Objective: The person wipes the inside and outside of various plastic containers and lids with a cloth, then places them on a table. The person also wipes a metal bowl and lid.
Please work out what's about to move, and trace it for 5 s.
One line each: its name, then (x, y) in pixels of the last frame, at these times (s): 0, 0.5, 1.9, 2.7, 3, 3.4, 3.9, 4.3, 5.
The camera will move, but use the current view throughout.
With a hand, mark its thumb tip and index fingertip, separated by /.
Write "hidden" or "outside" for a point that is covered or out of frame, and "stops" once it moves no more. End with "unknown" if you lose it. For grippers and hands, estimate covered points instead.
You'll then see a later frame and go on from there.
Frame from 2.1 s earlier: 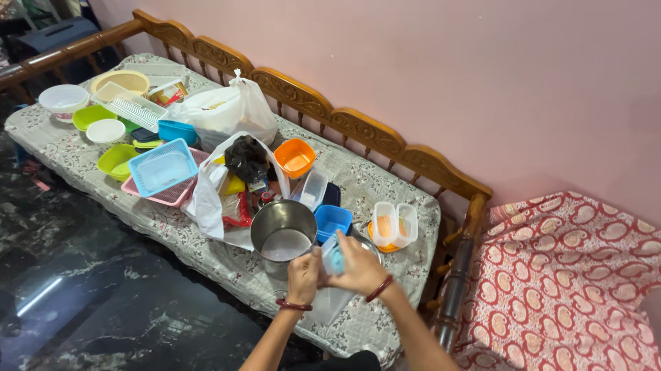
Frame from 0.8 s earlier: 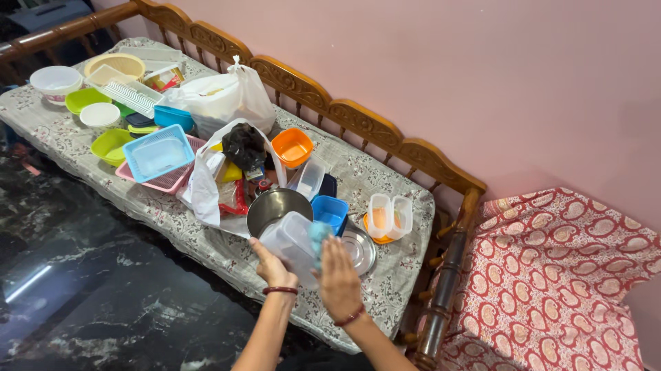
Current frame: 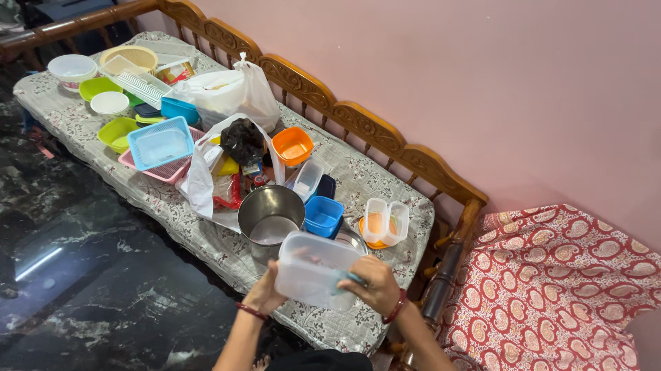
light blue cloth: (351, 279) (313, 295) (312, 283) (336, 280) (373, 271) (364, 252) (357, 256) (361, 255) (355, 227)
clear oblong plastic container: (318, 271) (344, 272) (310, 283) (328, 275) (329, 244) (341, 178) (343, 191) stops
clear oblong plastic container: (375, 220) (375, 220) (375, 220) (375, 220) (375, 220) (375, 220) (375, 220) (359, 214) (338, 233)
left hand: (270, 262)/(308, 248) (335, 303)/(316, 256) (302, 311)/(287, 270) (317, 303)/(310, 265) (327, 268)/(309, 238) (347, 201)/(336, 198) (347, 213)/(338, 203) (366, 223)/(361, 222) (337, 217)/(344, 233)
right hand: (339, 284)/(351, 281) (328, 310)/(315, 298) (319, 277)/(321, 277) (350, 282)/(341, 274) (377, 268)/(371, 266) (369, 245)/(378, 233) (359, 247)/(360, 233) (366, 242)/(365, 237) (337, 250)/(343, 223)

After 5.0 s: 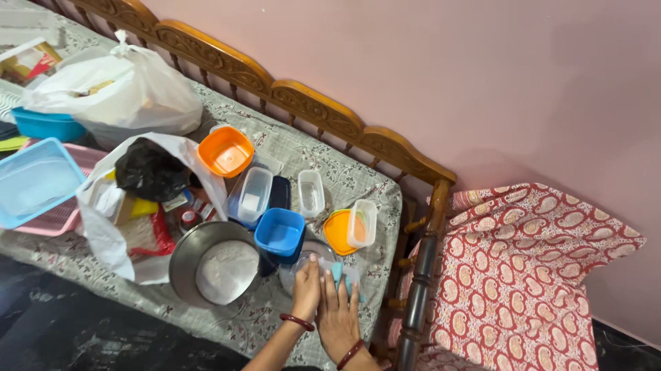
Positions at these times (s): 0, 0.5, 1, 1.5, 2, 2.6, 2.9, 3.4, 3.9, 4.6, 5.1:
light blue cloth: (339, 276) (318, 307) (319, 317) outside (333, 336) (365, 284) (286, 362) (331, 296) (304, 370) (323, 281) (297, 320)
clear oblong plastic container: (318, 280) (311, 301) (298, 349) (306, 344) (322, 347) (295, 312) (292, 306) (317, 350) (325, 356) (313, 344) (319, 333)
left hand: (313, 257)/(324, 273) (284, 293)/(311, 301) (291, 353)/(285, 368) (280, 341)/(277, 364) (295, 347)/(279, 366) (249, 305)/(264, 315) (247, 308)/(263, 306) outside/(311, 362) outside/(298, 323) (322, 360)/(280, 330) (315, 361)/(282, 324)
right hand: (322, 308)/(324, 278) (306, 337)/(303, 307) (298, 361)/(318, 293) outside/(293, 337) (356, 312)/(321, 303) (361, 296)/(359, 277) outside/(280, 355) (337, 310)/(326, 290) outside/(314, 367) (327, 279)/(332, 272) (305, 345)/(295, 340)

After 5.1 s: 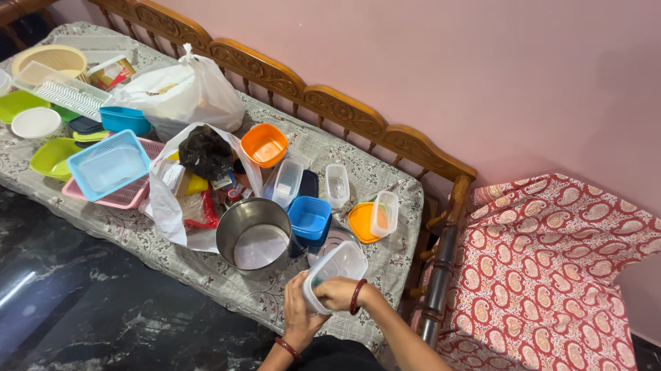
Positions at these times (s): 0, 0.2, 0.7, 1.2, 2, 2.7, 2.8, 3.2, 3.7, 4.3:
light blue cloth: (316, 282) (331, 278) (365, 268) (394, 259) (391, 259) (383, 282) (385, 273) (340, 244) (369, 290) (346, 295)
clear oblong plastic container: (336, 275) (334, 279) (345, 275) (338, 244) (358, 206) (362, 188) stops
clear oblong plastic container: (384, 213) (384, 213) (384, 213) (384, 213) (397, 224) (370, 237) (358, 244) (334, 252) (335, 275) (295, 289)
left hand: (331, 309)/(304, 272) (330, 312)/(304, 274) (336, 311)/(318, 273) (336, 268)/(311, 239) (355, 233)/(350, 224) (374, 270)/(372, 260) (367, 268)/(365, 265) (322, 234)/(328, 241) (339, 259)/(341, 275) (239, 263)/(253, 279)
right hand: (323, 303)/(314, 300) (324, 300)/(321, 295) (323, 302)/(321, 289) (398, 241)/(392, 242) (393, 242)/(397, 242) (379, 265)/(379, 262) (383, 250)/(377, 244) (333, 273)/(342, 246) (346, 254)/(335, 249) (330, 260)/(315, 253)

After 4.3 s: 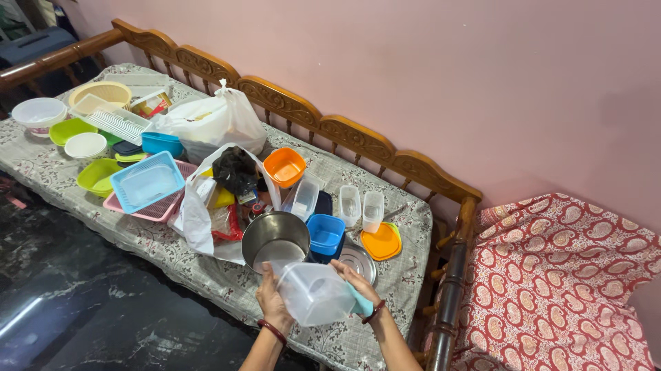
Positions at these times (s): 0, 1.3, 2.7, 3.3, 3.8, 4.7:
light blue cloth: (359, 301) (328, 267) (336, 309) (351, 309) (361, 309) (381, 277)
clear oblong plastic container: (313, 293) (301, 291) (350, 298) (371, 284) (374, 286) (329, 270)
left hand: (264, 266)/(275, 282) (280, 299)/(300, 291) (342, 319)/(334, 281) (364, 310)/(354, 279) (366, 310)/(353, 286) (336, 297)/(318, 290)
right hand: (345, 268)/(331, 262) (333, 267)/(323, 256) (339, 316)/(328, 298) (355, 298)/(358, 295) (358, 307)/(346, 298) (364, 273)/(373, 277)

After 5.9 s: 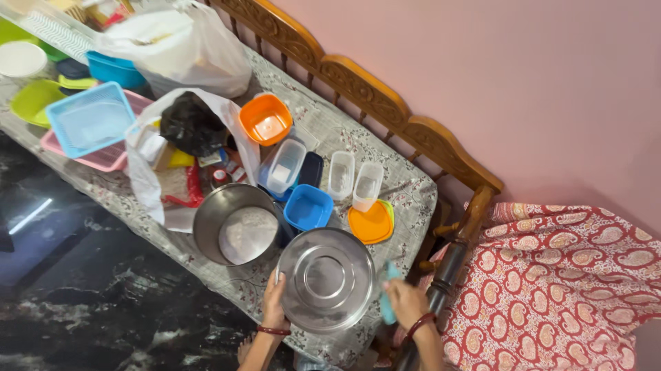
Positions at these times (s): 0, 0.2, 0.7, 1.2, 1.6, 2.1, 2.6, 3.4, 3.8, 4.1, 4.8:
light blue cloth: (389, 294) (381, 276) (362, 291) outside outside (158, 338) (231, 285) (197, 339) (234, 321) outside (165, 365)
round steel lid: (324, 279) (314, 288) (280, 321) outside outside (161, 333) (156, 359) (180, 358) (186, 351) (180, 356) (180, 370)
left hand: (281, 275)/(286, 261) (263, 283)/(272, 264) (209, 320)/(242, 294) outside/(51, 350) outside outside/(91, 324) (78, 363)/(119, 335) (109, 355)/(147, 324) (121, 346)/(153, 319) (155, 333)/(145, 300) outside
right hand: (384, 285)/(385, 284) (386, 292)/(378, 278) (343, 317)/(354, 289) outside outside (217, 311)/(216, 299) (236, 309)/(238, 289) (212, 361)/(194, 358) (246, 329)/(235, 323) outside outside

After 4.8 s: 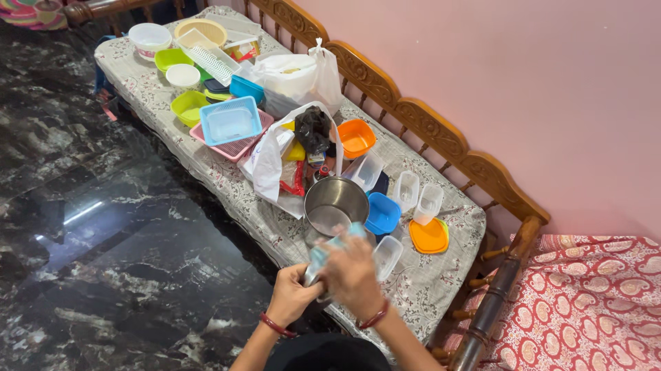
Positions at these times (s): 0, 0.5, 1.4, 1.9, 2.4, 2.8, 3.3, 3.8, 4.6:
light blue cloth: (333, 248) (355, 230) (346, 256) (368, 226) (436, 284) (402, 304) (445, 262) (430, 269) (425, 239)
round steel lid: (328, 266) (325, 274) (314, 253) (353, 269) (420, 267) (416, 280) (410, 278) (410, 278) hidden
stacked orange and green lids: (429, 235) (429, 235) (429, 235) (429, 235) (429, 235) (429, 235) (429, 235) (422, 238) (406, 237)
left hand: (324, 280)/(322, 281) (290, 267)/(294, 266) (264, 251)/(282, 247) (310, 251)/(329, 256) (372, 258)/(372, 265) (399, 261)/(394, 265) (398, 257)/(394, 262) (393, 256)/(391, 262) (376, 230)/(389, 233)
right hand: (326, 268)/(328, 255) (358, 239)/(358, 226) (321, 288)/(342, 242) (358, 238)/(379, 212) (425, 292)/(434, 287) (403, 309)/(399, 294) (440, 254)/(447, 252) (423, 258)/(423, 261) (418, 241)/(429, 231)

